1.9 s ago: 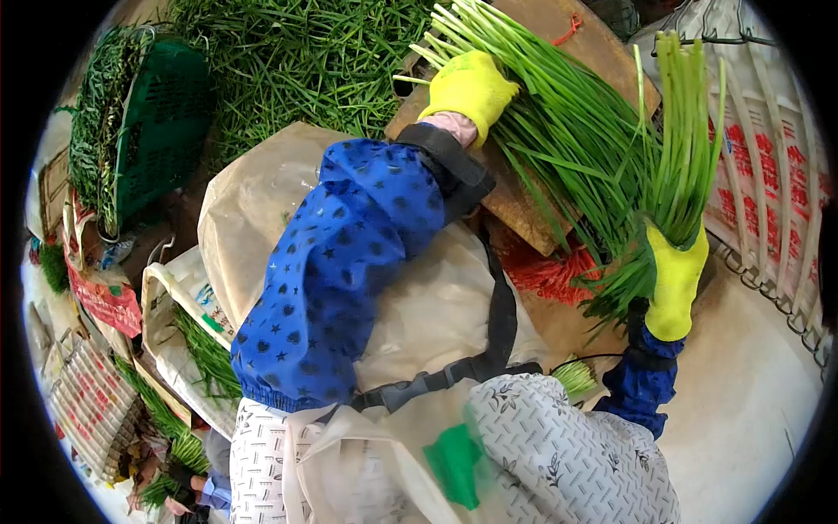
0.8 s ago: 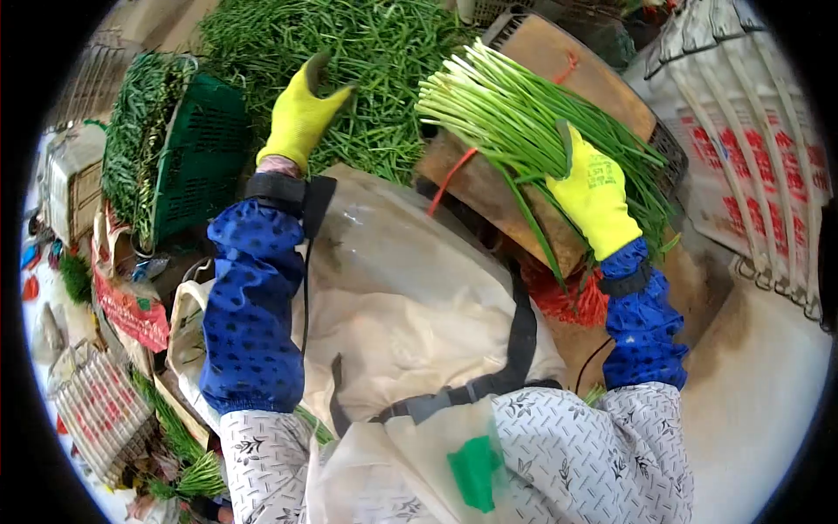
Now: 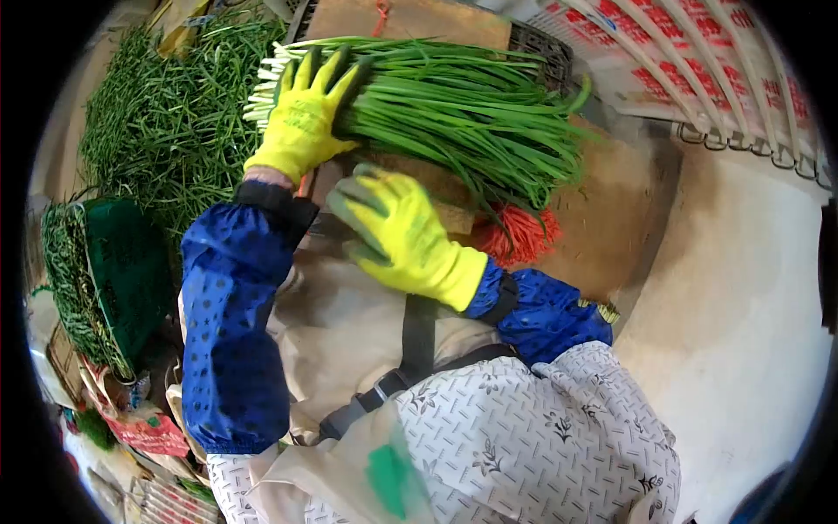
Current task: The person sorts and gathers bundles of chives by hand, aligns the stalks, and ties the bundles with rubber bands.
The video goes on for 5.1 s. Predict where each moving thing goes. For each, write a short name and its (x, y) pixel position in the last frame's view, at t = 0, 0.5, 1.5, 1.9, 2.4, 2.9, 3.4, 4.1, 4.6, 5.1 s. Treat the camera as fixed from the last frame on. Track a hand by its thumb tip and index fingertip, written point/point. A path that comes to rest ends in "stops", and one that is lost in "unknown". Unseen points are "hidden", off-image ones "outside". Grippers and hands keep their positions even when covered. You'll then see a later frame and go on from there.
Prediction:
large bunch of trimmed chives: (419, 102) (439, 102) (348, 105) (364, 164) stops
leafy bunch of chives: hidden hidden hidden (327, 452) (342, 456) (333, 457) (335, 491) (295, 504) (299, 517) (230, 474)
left hand: (349, 134)/(364, 60) (365, 151)/(371, 74) (232, 424)/(191, 414) (344, 491)/(343, 495) (379, 460)/(363, 470) (390, 467)/(381, 466) (370, 492)/(357, 492) (312, 513)/(304, 523) outside (340, 433)/(319, 441)
right hand: (353, 252)/(338, 202) (376, 133)/(387, 89) (356, 142)/(353, 97) (177, 409)/(152, 394) (338, 488)/(330, 502) (362, 462)/(359, 470) (328, 512)/(321, 523) outside outside outside

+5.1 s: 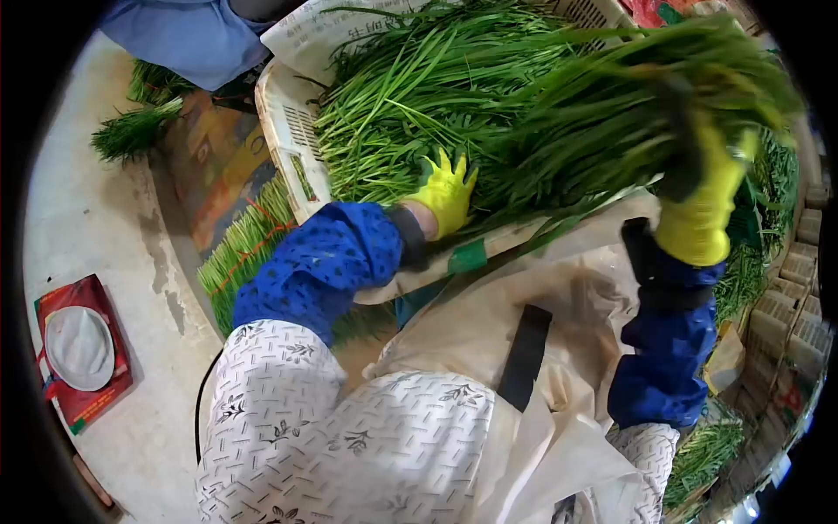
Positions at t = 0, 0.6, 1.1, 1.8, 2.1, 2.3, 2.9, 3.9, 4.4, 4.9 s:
leafy bunch of chives: (628, 118) (739, 283) (769, 247) (678, 264) (698, 237) (705, 231) (733, 291) (680, 270) (713, 276) (704, 297)
left hand: (468, 213)/(473, 166) (717, 85)/(684, 22) (795, 246)/(803, 249) (758, 200)/(766, 213) (743, 181)/(752, 197) (724, 192)/(737, 204) (705, 309)/(702, 306) (711, 337)/(700, 325) (712, 310)/(704, 338) (723, 309)/(717, 322)

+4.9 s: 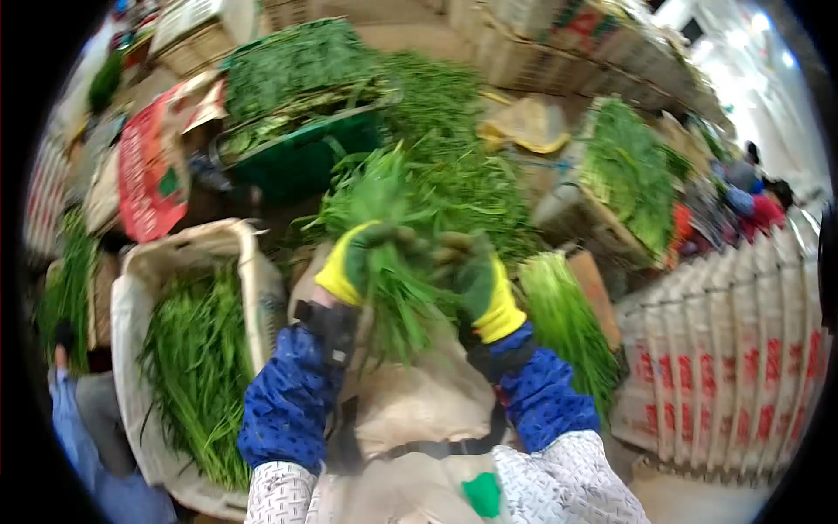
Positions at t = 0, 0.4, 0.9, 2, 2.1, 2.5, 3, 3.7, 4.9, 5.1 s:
leafy bunch of chives: (386, 236) (332, 303) (319, 327) (321, 334) (320, 336) (320, 334) (318, 330) (315, 330) (314, 341) (316, 346)
left hand: (383, 227)/(404, 232) (322, 387)/(328, 381) (310, 417)/(317, 419) (295, 434)/(301, 417) (293, 436)/(299, 418) (295, 430)/(302, 415) (297, 429)/(305, 416) (296, 430)/(305, 420) (296, 426)/(305, 432) (300, 436)/(306, 434)
right hand: (478, 236)/(441, 242) (431, 211)/(402, 210) (394, 204)/(384, 204) (387, 270)/(384, 262) (420, 236)/(417, 230) (392, 269)/(385, 260) (379, 312)/(375, 273) (370, 290)/(362, 289) (377, 283)/(371, 253) (378, 298)/(372, 277)

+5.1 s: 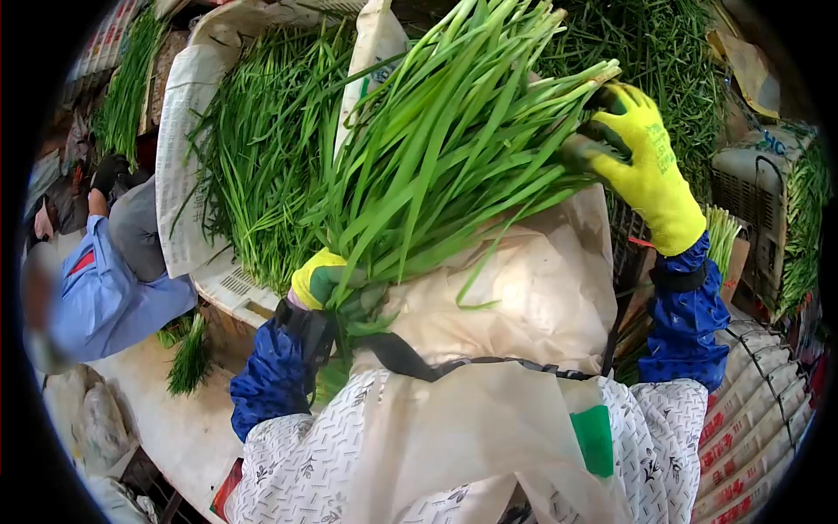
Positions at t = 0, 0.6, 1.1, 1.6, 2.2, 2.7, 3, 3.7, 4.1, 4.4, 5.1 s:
leafy bunch of chives: (439, 157) (460, 169) (449, 168) (456, 166) (460, 156) (460, 149) (468, 163) (452, 178) (483, 176) (467, 163) (468, 177)
left hand: (363, 279)/(373, 274) (361, 284)/(375, 260) (352, 263)/(365, 241) (354, 276)/(362, 259) (354, 272)/(366, 259) (358, 279)/(360, 281) (364, 290)/(374, 277) (372, 290)/(387, 251) (363, 287)/(379, 256) (356, 282)/(372, 252) (359, 285)/(365, 281)
right hand: (580, 145)/(586, 110) (663, 109)/(670, 95) (572, 210)/(574, 184) (674, 89)/(682, 62) (639, 53)/(630, 47) (655, 10)/(642, 9) (554, 39)/(570, 33) (550, 20)/(539, 18) (565, 56)/(547, 42) (632, 125)/(611, 93) (581, 107)/(563, 78)

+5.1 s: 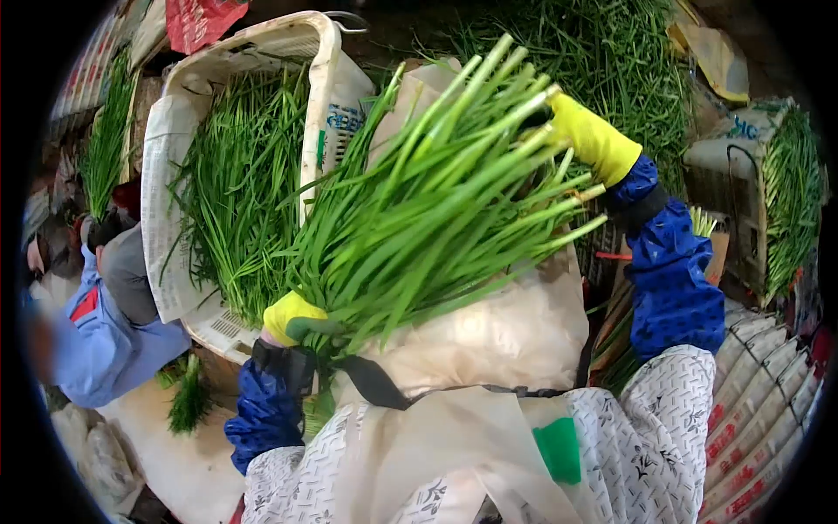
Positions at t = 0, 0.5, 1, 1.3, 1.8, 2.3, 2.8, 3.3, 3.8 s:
leafy bunch of chives: (426, 216) (423, 219) (420, 243) (414, 252) (448, 224) (445, 226) (430, 228) (417, 237) (452, 209)
left hand: (333, 327)/(338, 322) (335, 331)/(350, 289) (338, 339)/(354, 303) (333, 348)/(345, 309) (268, 390)/(261, 263) (311, 318)/(313, 254) (320, 323)/(311, 271) (325, 318)/(311, 258) (331, 303)/(340, 266)
right hand: (526, 135)/(507, 107) (506, 66)/(487, 75) (605, 72)/(612, 62) (569, 108)/(565, 95) (612, 16)/outside (656, 124)/(647, 107) (510, 115)/(505, 55) (468, 107)/(464, 96) (606, 48)/(614, 39)

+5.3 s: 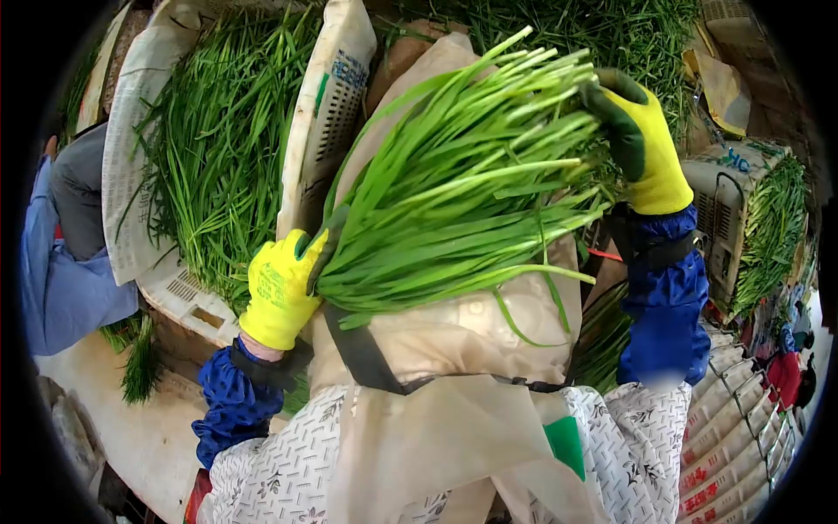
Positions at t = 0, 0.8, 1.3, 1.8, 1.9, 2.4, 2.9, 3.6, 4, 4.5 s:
leafy bunch of chives: (458, 196) (444, 200) (447, 196) (442, 194) (446, 195) (459, 195) (455, 188) (462, 178) (467, 169) (445, 182)
left hand: (321, 276)/(321, 234) (319, 277)/(328, 229) (324, 281)/(328, 225) (324, 275)/(326, 226) (327, 275)/(327, 226) (327, 273)/(331, 227) (326, 273)/(326, 230) (329, 272)/(326, 229) (338, 267)/(334, 221) (323, 274)/(325, 221)
right hand: (588, 89)/(575, 83) (614, 102)/(604, 77) (568, 121)/(572, 103) (544, 166)/(539, 124) (575, 154)/(555, 118) (558, 141)/(578, 110) (520, 138)/(526, 130) (661, 67)/(656, 53) (598, 147)/(593, 116) (558, 113)/(560, 109)

